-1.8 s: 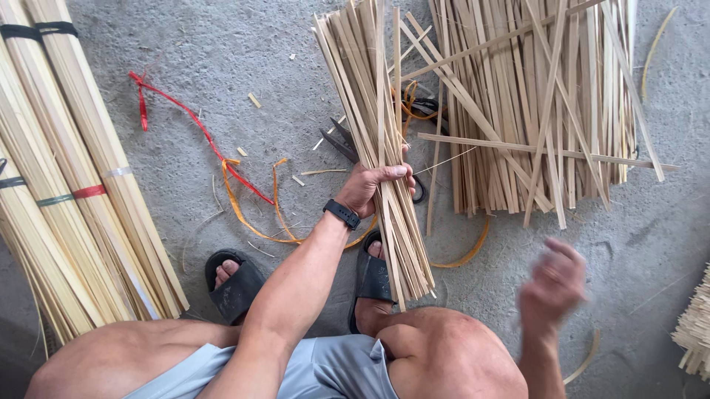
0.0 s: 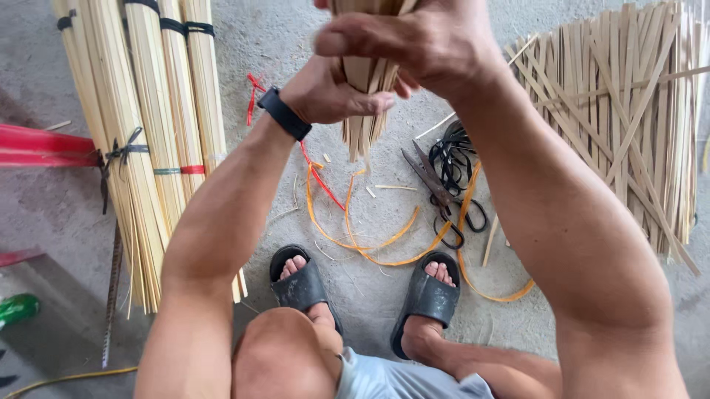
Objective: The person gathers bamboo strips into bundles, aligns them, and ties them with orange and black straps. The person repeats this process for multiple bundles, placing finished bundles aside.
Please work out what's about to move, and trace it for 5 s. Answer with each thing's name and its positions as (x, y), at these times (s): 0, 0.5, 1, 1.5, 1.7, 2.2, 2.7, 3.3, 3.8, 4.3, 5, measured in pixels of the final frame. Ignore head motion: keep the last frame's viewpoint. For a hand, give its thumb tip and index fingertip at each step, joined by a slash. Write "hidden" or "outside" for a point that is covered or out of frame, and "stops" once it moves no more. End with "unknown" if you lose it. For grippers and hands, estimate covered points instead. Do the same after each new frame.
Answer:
bundle of bamboo strips: (368, 61) (387, 55) (355, 122) (360, 147) (352, 148) (343, 135) (417, 165) (372, 158) (349, 149) (313, 152) (259, 158)
small bunch of loose bamboo strips: hidden hidden hidden (381, 144) (392, 147) (588, 165) (562, 163) hidden hidden hidden hidden
short orange strap: (361, 248) (361, 248) (361, 248) (361, 248) (361, 248) (361, 248) (361, 248) (361, 248) (361, 248) (361, 248) (344, 174)
wavy orange strap: (505, 298) (505, 298) (505, 298) (505, 298) (505, 298) (505, 298) (505, 298) (505, 298) (485, 265) (554, 314) (532, 313)
left hand: (399, 104)/(413, 75) (389, 106)/(388, 91) (365, 154)/(372, 139) (370, 174)/(376, 161) (366, 173)/(374, 164) (356, 178)/(357, 166) (387, 231)/(403, 214) (396, 188)/(392, 179) (361, 194)/(359, 179) (334, 181)/(331, 170) (292, 176)/(287, 172)
right hand: (326, 81)/(327, 23) (338, 77)/(355, 63) (357, 130)/(362, 128) (374, 156)/(377, 153) (385, 155)/(384, 153) (597, 142)/(600, 134) (423, 142)/(415, 130) (483, 205)/(493, 205) (487, 281)/(488, 278) (571, 315)/(592, 349) (356, 202)/(357, 200)

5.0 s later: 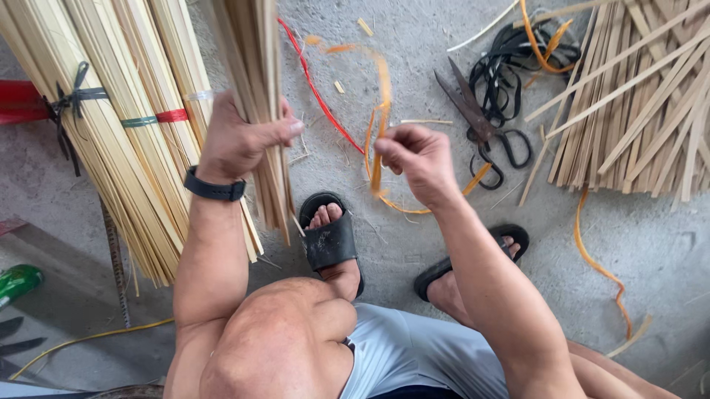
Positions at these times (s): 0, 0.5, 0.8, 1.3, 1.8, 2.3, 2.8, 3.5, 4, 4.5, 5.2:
bundle of bamboo strips: (257, 100) (333, 98) (336, 102) (341, 100) (336, 111) (270, 114) (238, 111) (232, 86) (280, 86) (348, 85) (371, 129)
short orange strap: (382, 122) (373, 118) (379, 124) (385, 118) (401, 121) (378, 95) (305, 75) (308, 116) (312, 150) (340, 131) (357, 144)
long orange strap: (422, 211) (422, 211) (422, 211) (422, 211) (422, 211) (467, 191) (462, 191) (486, 151) (476, 166) stops
left hand: (304, 122)/(296, 116) (360, 145)/(355, 126) (363, 141)/(356, 124) (369, 143)/(364, 123) (367, 129)/(358, 117) (287, 93)/(278, 78) (257, 99)/(253, 81) (275, 129)/(267, 116) (306, 138)/(304, 107) (337, 173)/(342, 154) (352, 145)/(348, 125)
right hand: (381, 145)/(382, 143) (376, 132)/(375, 131) (380, 131)/(379, 137) (382, 136)/(384, 136) (440, 108)/(435, 109) (581, 126)/(581, 127) (464, 113)/(515, 57) (563, 23)/(565, 37) (334, 138)/(335, 108) (381, 84)/(375, 97) (364, 114)/(358, 116)

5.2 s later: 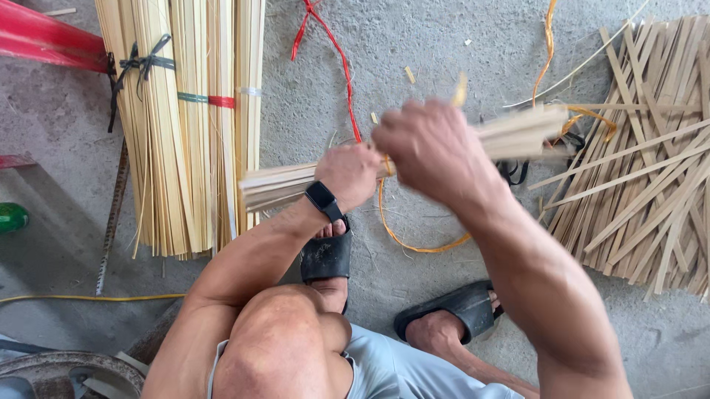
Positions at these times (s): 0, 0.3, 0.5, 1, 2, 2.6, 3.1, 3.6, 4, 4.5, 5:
bundle of bamboo strips: (394, 161) (403, 165) (411, 157) (401, 139) (384, 154) (389, 148) (392, 148) (390, 144) (387, 144) stops
short orange strap: (388, 166) (394, 166) (393, 161) (387, 139) (369, 165) (368, 157) (381, 167) (381, 168) (375, 164) (370, 161) (365, 160)
left hand: (373, 170)/(374, 151) (370, 172)/(380, 149) (374, 167)/(392, 131) (375, 170)/(372, 141) (387, 182)/(373, 165) (378, 165)/(367, 144) (379, 166)/(390, 156) (373, 167)/(377, 164) (363, 163)/(366, 158) (347, 142)/(353, 141) (344, 129)/(351, 132)
right hand: (398, 143)/(394, 144) (392, 137)/(393, 131) (399, 128)/(401, 124) (409, 139)/(412, 136) (376, 162)/(384, 184) (374, 160)/(382, 175) (399, 157)/(396, 164) (386, 163)/(376, 155) (393, 160)/(394, 167) (392, 160)/(386, 159) (376, 156)/(381, 159)

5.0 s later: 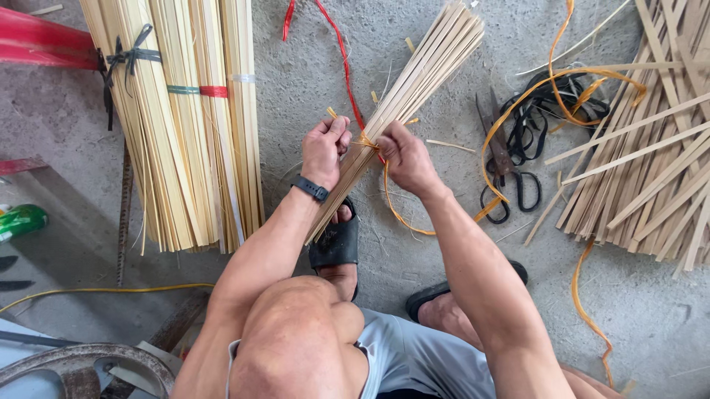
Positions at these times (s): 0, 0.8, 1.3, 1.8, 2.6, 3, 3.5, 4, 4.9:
bundle of bamboo strips: (388, 120) (392, 121) (388, 124) (391, 122) (395, 119) (394, 119) (392, 124) (484, 106) (526, 16)
short orange strap: (367, 143) (386, 148) (382, 140) (381, 143) (374, 144) (374, 147) (372, 141) (416, 142) (436, 50)
left hand: (344, 111)/(351, 114) (385, 145)/(391, 135) (384, 139)/(386, 135) (382, 151)/(377, 141) (383, 134)/(379, 132) (380, 132)/(374, 128) (369, 145)/(351, 130) (387, 203)/(384, 162) (447, 106)/(445, 61)
right hand: (379, 138)/(384, 141) (395, 133)/(391, 132) (393, 139)/(391, 140) (389, 140)/(392, 143) (384, 136)/(377, 126) (387, 138)/(382, 134) (393, 142)/(395, 137) (483, 90)/(480, 81) unknown

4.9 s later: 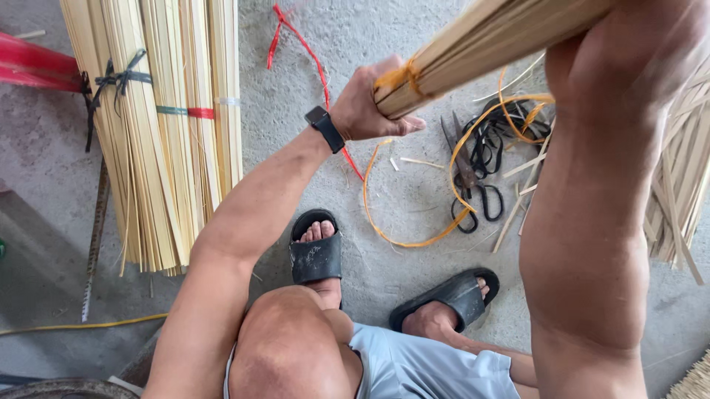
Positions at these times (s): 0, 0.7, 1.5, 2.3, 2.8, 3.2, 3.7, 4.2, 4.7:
bundle of bamboo strips: (477, 50) (442, 57) (495, 31) (671, 38) (444, 177) (407, 145) (417, 138) (400, 164) (405, 168)
short orange strap: (406, 76) (379, 96) hidden hidden hidden hidden hidden (368, 168) (375, 172)
black rubber strap: hidden hidden hidden hidden hidden (480, 175) (546, 148) (488, 141) (478, 149)
left hand: (418, 124)/(414, 86) (406, 114)/(404, 82) (396, 98)/(385, 86) (609, 75)/(650, 21) (463, 191)/(451, 173) (427, 154)/(413, 136) (442, 148)/(432, 127) (457, 150)/(461, 107) (466, 156)/(477, 130)

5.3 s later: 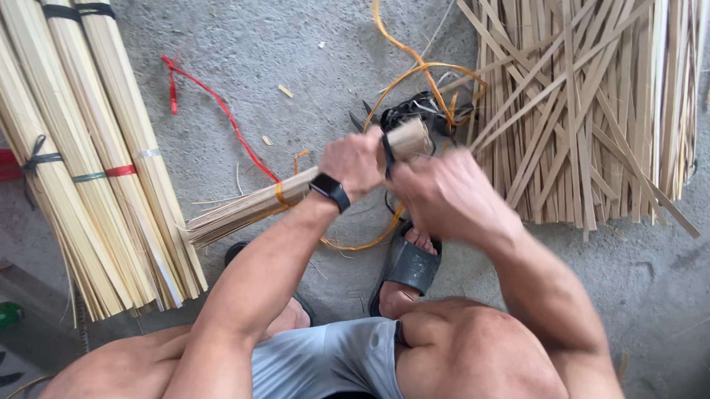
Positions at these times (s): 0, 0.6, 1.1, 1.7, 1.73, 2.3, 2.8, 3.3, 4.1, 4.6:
bundle of bamboo strips: (316, 183) (284, 174) (293, 195) (314, 138) (315, 144) (297, 132) (332, 203) (337, 172) (359, 222) (346, 183)
short orange strap: (282, 194) (252, 184) (264, 201) (267, 199) (267, 199) (271, 197) (283, 196) (295, 195) hidden hidden
black rubber strap: (387, 153) (382, 150) (377, 144) (343, 110) (347, 115) (325, 99) (359, 116) (393, 133) (427, 197) (404, 148)
left hand: (381, 157)/(374, 143) (363, 153)/(359, 139) (394, 174)/(367, 144) (375, 135)/(347, 96) (375, 137)/(350, 97) (350, 115)/(329, 96) (422, 191)/(412, 155) (406, 149)/(394, 101) (432, 216)/(415, 174) (413, 167)/(397, 131)
right hand: (418, 189)/(419, 190) (405, 196)/(413, 199) (407, 185)/(407, 178) (423, 178)/(421, 156) (410, 177)/(414, 144) (465, 205)/(459, 217) (416, 157)/(423, 157) (437, 179)/(437, 171) (423, 145)/(424, 140) (419, 173)/(419, 172)

